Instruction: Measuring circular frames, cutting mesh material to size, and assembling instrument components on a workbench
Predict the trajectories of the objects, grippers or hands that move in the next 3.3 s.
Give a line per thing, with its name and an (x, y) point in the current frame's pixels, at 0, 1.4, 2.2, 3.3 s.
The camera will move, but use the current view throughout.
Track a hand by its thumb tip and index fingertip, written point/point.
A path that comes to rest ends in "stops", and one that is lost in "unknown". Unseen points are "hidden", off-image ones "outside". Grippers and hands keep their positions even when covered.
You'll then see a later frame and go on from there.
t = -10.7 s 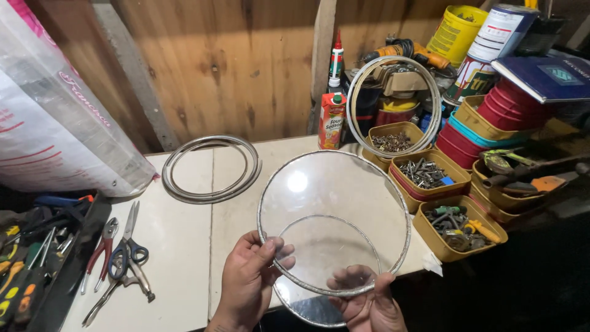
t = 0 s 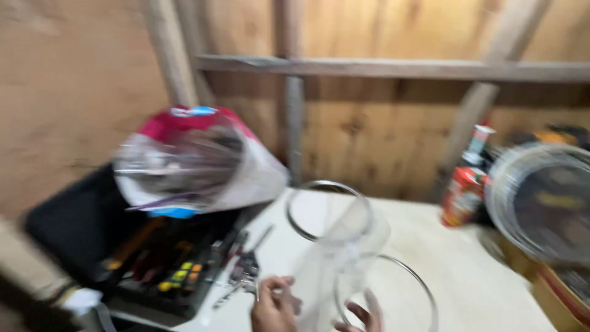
clear plastic sheet: (336, 267) (374, 305) (398, 314) (378, 313)
left hand: (286, 285)/(288, 284) (314, 297)/(309, 276) (350, 314)/(345, 273) (333, 314)/(314, 270)
right hand: (348, 320)/(371, 294) outside outside/(368, 310) outside/(432, 322)

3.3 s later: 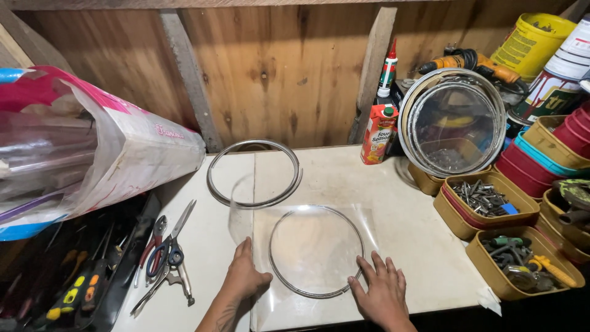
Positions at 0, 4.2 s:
left hand: (270, 276)/(245, 239) (292, 320)/(293, 314)
right hand: (351, 278)/(359, 258) (316, 292)/(324, 253)

